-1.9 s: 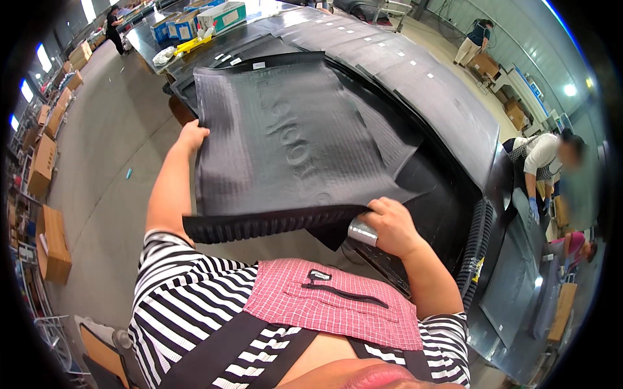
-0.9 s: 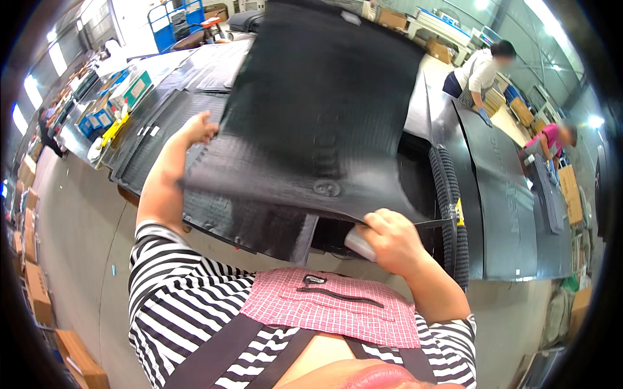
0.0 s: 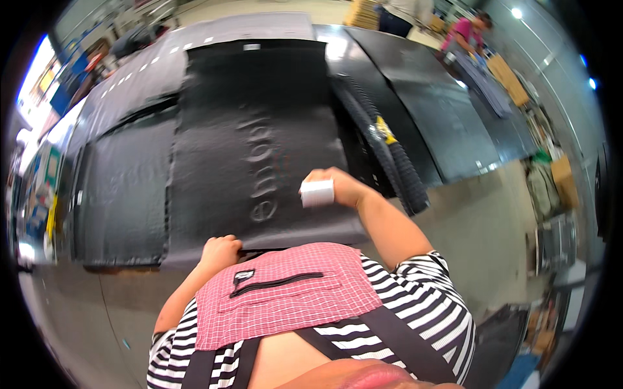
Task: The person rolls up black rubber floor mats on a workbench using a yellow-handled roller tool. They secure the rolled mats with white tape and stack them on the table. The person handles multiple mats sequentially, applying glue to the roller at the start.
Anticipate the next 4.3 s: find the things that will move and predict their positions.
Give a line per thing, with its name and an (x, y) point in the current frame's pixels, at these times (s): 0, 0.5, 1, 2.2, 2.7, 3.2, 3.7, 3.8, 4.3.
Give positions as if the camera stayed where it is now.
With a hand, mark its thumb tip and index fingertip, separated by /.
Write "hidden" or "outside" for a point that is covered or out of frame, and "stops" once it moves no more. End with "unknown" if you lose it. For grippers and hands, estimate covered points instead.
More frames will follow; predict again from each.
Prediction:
black ribbed rubber welcome mat: (258, 151) (262, 148) (258, 144) (245, 188) (248, 188) (250, 189) (255, 157) (248, 145) (240, 107)
small roll of clear wrapping tape: (316, 193) (363, 175) (368, 174) stops
left hand: (242, 255)/(236, 252) (238, 258)/(234, 254) (234, 221)/(227, 215) (249, 253)/(250, 238) (251, 251)/(251, 238) (251, 243)/(248, 238) (255, 249)/(246, 241) (253, 253)/(247, 242) (202, 82)/(209, 75)
right hand: (314, 194)/(306, 194) (365, 176)/(370, 183) (312, 224)/(303, 209) (283, 247)/(280, 230) (284, 248)/(283, 234) (282, 243)/(285, 238) (284, 243)/(286, 235) (284, 246)/(284, 237) (275, 73)/(284, 65)

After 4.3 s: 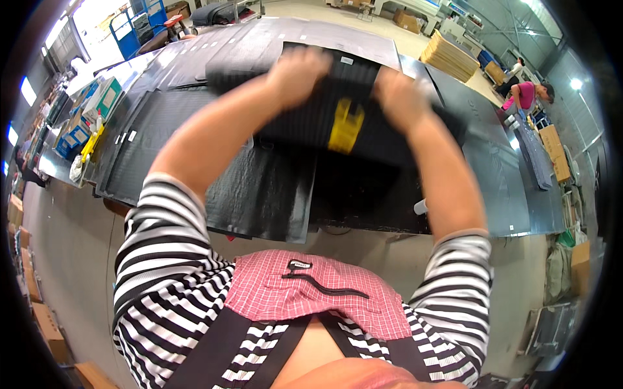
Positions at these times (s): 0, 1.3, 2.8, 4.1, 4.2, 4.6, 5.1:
black ribbed rubber welcome mat: (341, 112) (312, 140) (315, 113) (311, 113) (310, 113) (312, 113) (312, 128)
left hand: (313, 78)/(320, 74) (288, 193)/(299, 187) (290, 194)/(302, 188) (283, 190)/(287, 174) (281, 190)/(287, 174) (278, 191)/(280, 180) (279, 189)/(275, 184)
right hand: (379, 95)/(388, 90) (326, 190)/(333, 188) (327, 197)/(322, 179) (338, 194)/(344, 183) (338, 196)/(343, 185) (344, 197)/(346, 187) (343, 187)/(345, 187)

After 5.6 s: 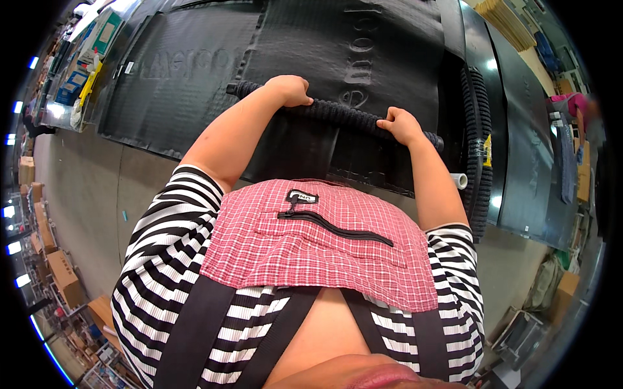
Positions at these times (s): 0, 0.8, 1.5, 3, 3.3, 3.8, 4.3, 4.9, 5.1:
black ribbed rubber welcome mat: (341, 73) (343, 73) (342, 79) (348, 45) (346, 39) (356, 39) (354, 38) (343, 119) (350, 113)
left hand: (312, 102)/(299, 96) (307, 100)/(283, 98) (307, 89)/(289, 81) (321, 77)/(310, 71) (322, 78)/(306, 72) (328, 60)/(315, 57) (331, 70)/(318, 46) (304, 135)/(297, 108) (311, 114)/(307, 100)
right hand: (379, 124)/(391, 123) (399, 125)/(406, 132) (395, 122)/(409, 125) (394, 111)/(412, 108) (397, 99)/(411, 97) (398, 91)/(411, 87) (394, 80)/(408, 69) (372, 165)/(388, 146) (378, 150)/(389, 131)

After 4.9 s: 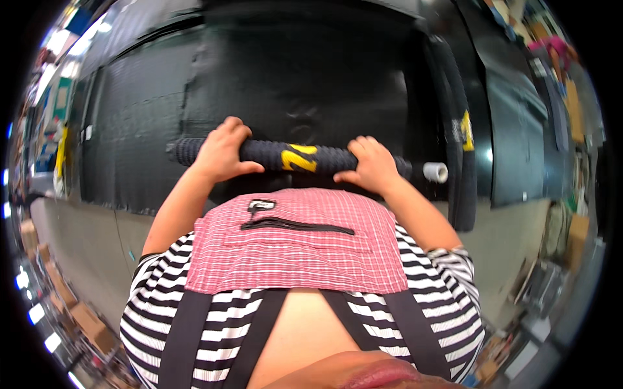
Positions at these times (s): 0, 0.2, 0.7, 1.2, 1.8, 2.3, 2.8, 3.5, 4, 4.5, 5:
black ribbed rubber welcome mat: (297, 136) (303, 129) (302, 98) (304, 65) (304, 125) (309, 127) (310, 93) (308, 157) (317, 160) (311, 163) (311, 162)
left hand: (260, 165)/(247, 138) (262, 142)/(255, 127) (287, 108)/(277, 90) (297, 81)/(290, 59) (280, 148)/(286, 117) (305, 151)/(298, 117) (294, 111)/(297, 78) (270, 154)/(262, 118) (214, 129)/(198, 121) (216, 144)/(198, 137) (294, 189)/(306, 158)
right hand: (339, 176)/(352, 152) (342, 160)/(350, 135) (330, 102)/(343, 93) (323, 81)/(339, 61) (327, 154)/(335, 114) (341, 139)/(347, 115) (330, 113)/(339, 85) (341, 180)/(341, 144) (416, 175)/(426, 170) (416, 170)/(416, 166) (417, 159)/(430, 161)

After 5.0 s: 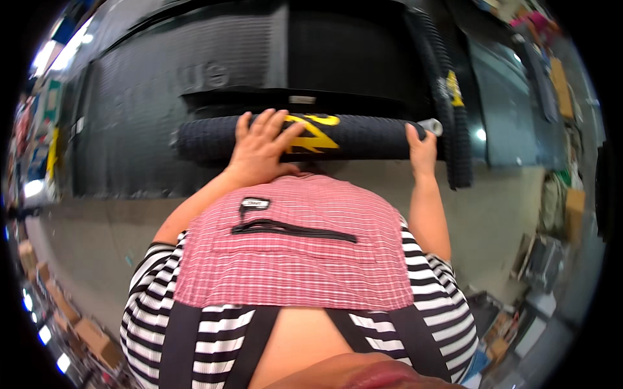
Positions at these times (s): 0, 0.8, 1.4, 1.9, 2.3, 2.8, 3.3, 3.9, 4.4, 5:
black ribbed rubber welcome mat: (307, 134) (305, 132) (299, 134) (300, 146) (302, 144) (297, 134) (301, 136) (302, 144) (300, 140) (310, 99)
small roll of clear wrapping tape: (431, 127) (431, 96) (314, 116) (309, 181) (305, 176) (299, 128) (319, 75) (318, 83) (318, 77) (308, 131)
left hand: (291, 160)/(302, 125) (285, 150)/(303, 119) (302, 122)/(304, 107) (298, 104)/(293, 101) (288, 124)/(287, 114) (276, 121)/(275, 110) (290, 157)/(286, 125) (289, 170)/(288, 142) (290, 164)/(288, 135) (294, 95)/(291, 80)
right hand: (410, 127)/(423, 129) (431, 93)/(429, 89) (311, 115)/(313, 109) (294, 169)/(327, 107) (297, 164)/(316, 108) (306, 124)/(307, 86) (317, 72)/(306, 76) (314, 79)/(304, 85) (315, 75)/(305, 79) (304, 124)/(301, 107)

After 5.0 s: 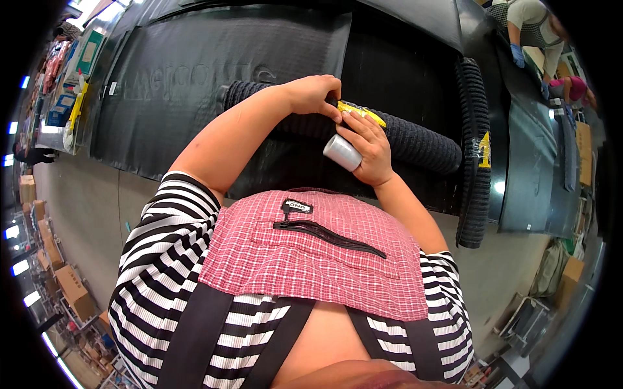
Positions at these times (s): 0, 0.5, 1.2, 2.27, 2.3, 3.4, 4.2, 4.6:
black ribbed rubber welcome mat: (350, 122) (349, 92) (358, 54) (365, 74) (366, 73) (371, 41) (359, 77) (424, 134)
small roll of clear wrapping tape: (343, 153) (369, 67) (364, 30) (377, 39) (375, 37) (376, 37) (403, 168) (492, 191)
left hand: (336, 114)/(336, 97) (320, 108)/(336, 69) (335, 50)/(344, 30) (339, 98)/(353, 67) (339, 97)/(354, 63) (345, 51)/(363, 19) (346, 88)/(343, 67) (437, 151)/(409, 127)
right hand: (340, 144)/(342, 128) (366, 66)/(355, 61) (362, 30)/(355, 31) (379, 40)/(374, 36) (380, 39)/(374, 34) (375, 34)/(369, 28) (400, 162)/(386, 160) (491, 186)/(488, 180)

